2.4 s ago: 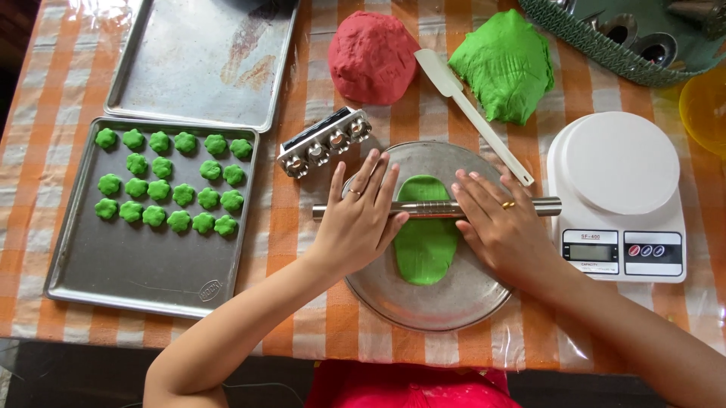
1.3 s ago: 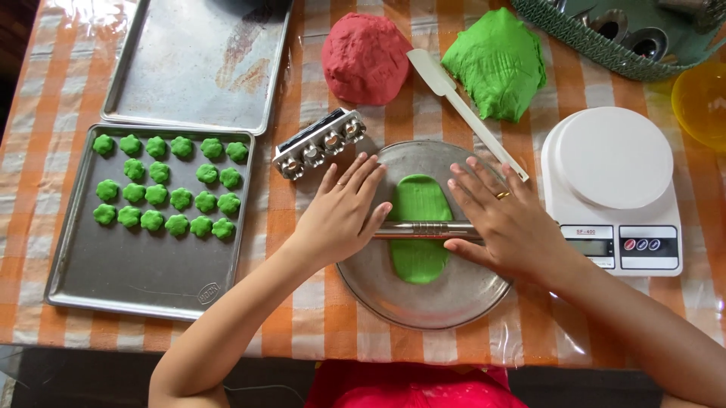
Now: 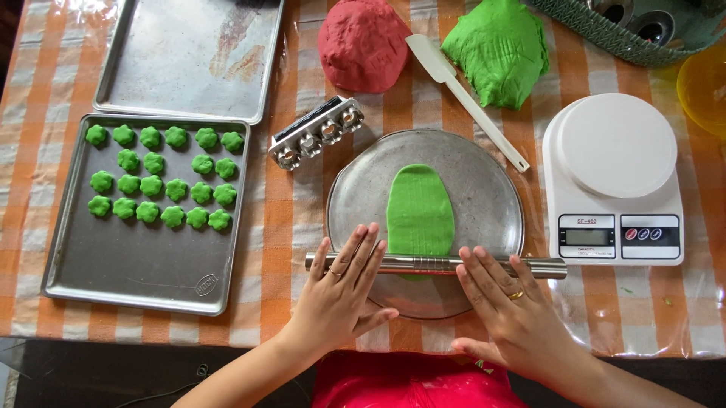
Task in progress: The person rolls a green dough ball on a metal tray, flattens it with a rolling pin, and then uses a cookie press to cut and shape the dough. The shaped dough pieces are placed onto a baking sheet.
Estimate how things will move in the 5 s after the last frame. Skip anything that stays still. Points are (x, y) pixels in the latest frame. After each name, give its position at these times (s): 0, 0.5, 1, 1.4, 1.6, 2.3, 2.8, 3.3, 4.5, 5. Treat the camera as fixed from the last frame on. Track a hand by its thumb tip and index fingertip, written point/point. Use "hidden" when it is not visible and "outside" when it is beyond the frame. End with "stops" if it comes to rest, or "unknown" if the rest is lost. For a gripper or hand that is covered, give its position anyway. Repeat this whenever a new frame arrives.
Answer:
steel rolling pin: (436, 265) (437, 237) (428, 210) (427, 190) (429, 184) (429, 196) (433, 233) (434, 264) (429, 182) (432, 214)
round metal tray: (424, 223) (424, 223) (424, 223) (424, 223) (424, 223) (424, 223) (424, 223) (424, 223) (424, 223) (428, 253)
flat oval of green dough: (420, 221) (420, 221) (420, 221) (420, 221) (420, 221) (420, 221) (420, 221) (420, 221) (420, 221) (422, 252)
left hand: (402, 311)/(385, 242) (400, 251)/(380, 180) (382, 171)/(375, 148) (362, 129)/(363, 119) (361, 112)/(361, 104) (369, 146)/(366, 115) (394, 242)/(372, 181) (398, 319)/(378, 247) (371, 113)/(346, 65) (395, 178)/(381, 134)
right hand: (448, 346)/(457, 268) (447, 278)/(456, 200) (449, 206)/(448, 148) (467, 133)/(477, 111) (469, 110)/(479, 99) (457, 150)/(465, 130) (444, 266)/(461, 197) (451, 349)/(470, 264) (464, 107)/(471, 84) (455, 178)/(461, 149)

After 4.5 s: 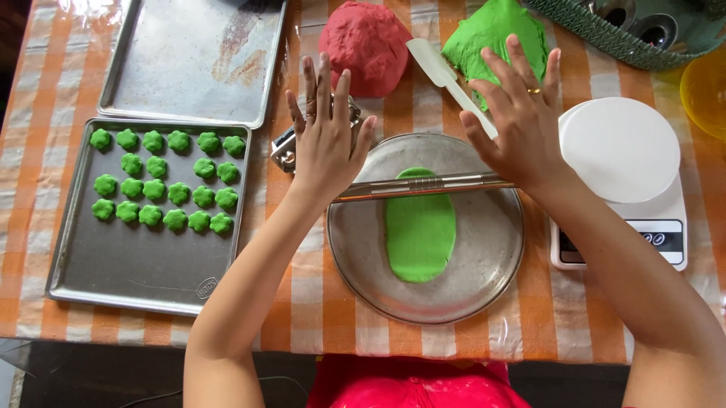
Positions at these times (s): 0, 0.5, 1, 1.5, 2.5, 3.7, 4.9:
steel rolling pin: (429, 185) (431, 217) (434, 231) (434, 264) (430, 286) (420, 324) hidden
round metal tray: (425, 228) (428, 256) (427, 255) (427, 255) (427, 255) (427, 255) (431, 235)
flat oval of green dough: (420, 226) (421, 255) (421, 254) (421, 254) (421, 254) (421, 254) (428, 235)
left hand: (371, 116)/(346, 69) (394, 181)/(381, 137) (407, 236)/(385, 169) (403, 301)/(390, 232) (398, 336)/(389, 293) (374, 374)/(334, 373) (449, 334)/(391, 246)
right hand: (463, 111)/(471, 87) (454, 182)/(460, 152) (446, 258)/(464, 195) (442, 345)/(471, 265) (451, 371)/(470, 307) (487, 343)/(500, 320) unknown

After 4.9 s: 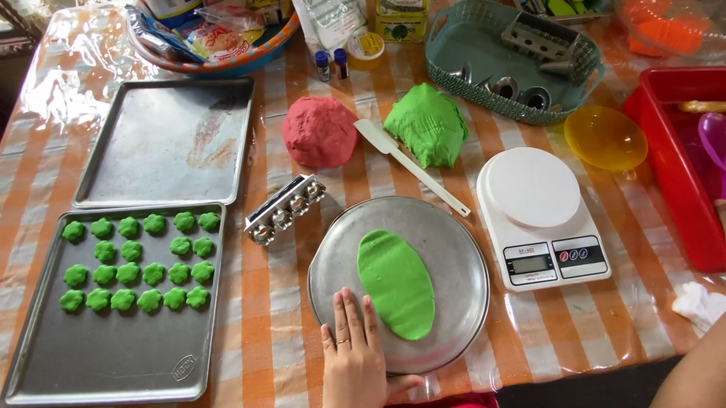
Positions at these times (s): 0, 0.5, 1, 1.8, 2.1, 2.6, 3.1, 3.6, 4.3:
round metal tray: (398, 283) (397, 286) (369, 265) (365, 258) (372, 258) stops
flat oval of green dough: (396, 283) (393, 286) (368, 263) (366, 253) (372, 252) (382, 257) stops
metal cookie press with black handle: (285, 209) (285, 209) (285, 209) (285, 209) (285, 209) (285, 209) (286, 211) (275, 190) (393, 244)
left hand: (432, 380)/(364, 298) (435, 378)/(364, 301) (423, 400)/(374, 326) (360, 344)/(332, 294) (313, 294)/(287, 254) (310, 278)/(300, 223) (270, 205)/(265, 198) (270, 203)/(259, 190) (366, 250)/(374, 242)

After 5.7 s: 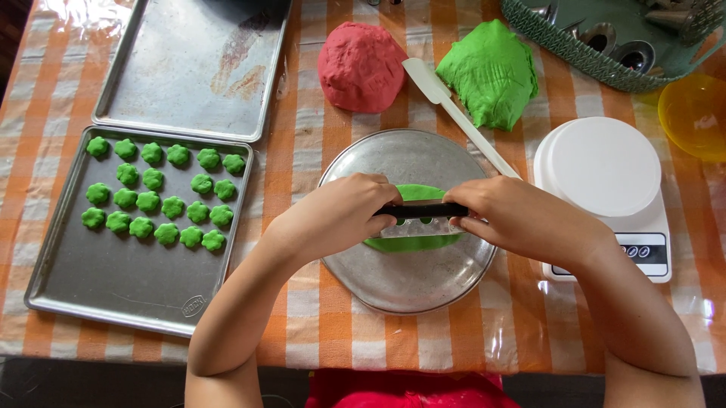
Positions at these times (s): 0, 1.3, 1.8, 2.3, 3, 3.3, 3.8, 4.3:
metal cookie press with black handle: (417, 216) (415, 218) (416, 217) (416, 216) (397, 228) (407, 218) (399, 224) (399, 232)
left hand: (390, 221)/(390, 212) (348, 213)/(344, 234) (331, 218)/(340, 227) (325, 221)/(345, 216) (290, 202)/(287, 180) (218, 239)/(206, 192) unknown
right hand: (459, 224)/(456, 221) (470, 214)/(465, 213) (469, 211)/(465, 216) (471, 203)/(479, 221) (426, 176)/(392, 88) (325, 210)/(328, 176) (309, 202)/(315, 158) (290, 193)/(303, 146)

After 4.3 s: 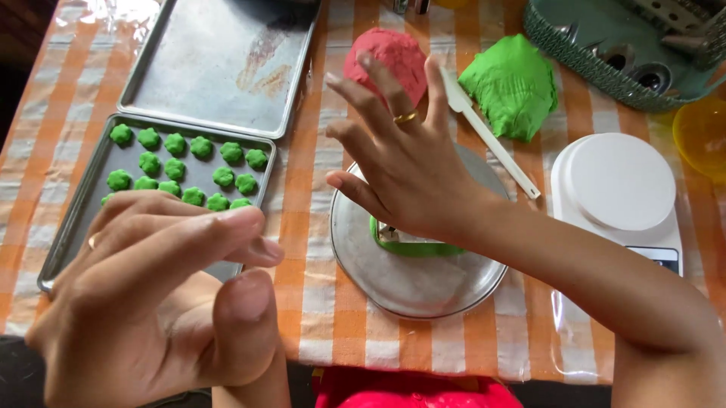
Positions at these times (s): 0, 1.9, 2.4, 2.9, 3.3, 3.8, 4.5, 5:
right hand: (324, 182)/(338, 137) (398, 185)/(407, 158) (355, 198)/(355, 165) (367, 189)/(366, 159) (384, 181)/(375, 166) (379, 184)/(375, 165) (375, 188)/(372, 169) (375, 196)/(372, 178)

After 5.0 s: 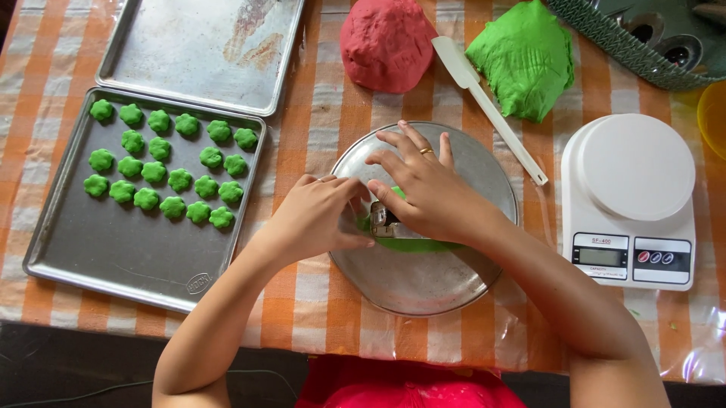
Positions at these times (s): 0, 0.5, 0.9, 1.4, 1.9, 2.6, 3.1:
flat oval of green dough: (415, 236) (412, 238) (414, 239) (429, 236) (413, 251) (435, 244) (435, 237)
left hand: (367, 244)/(363, 214) (365, 249)/(358, 239) (372, 272)/(370, 265) (434, 288)/(403, 277) (469, 191)/(457, 189) (460, 194)/(455, 191) (460, 195)/(456, 190)
right hand: (371, 186)/(368, 167) (372, 187)/(370, 171) (373, 191)/(371, 172) (415, 180)/(409, 161) (410, 264)/(435, 257) (452, 278)/(473, 264) (436, 250)/(443, 260)

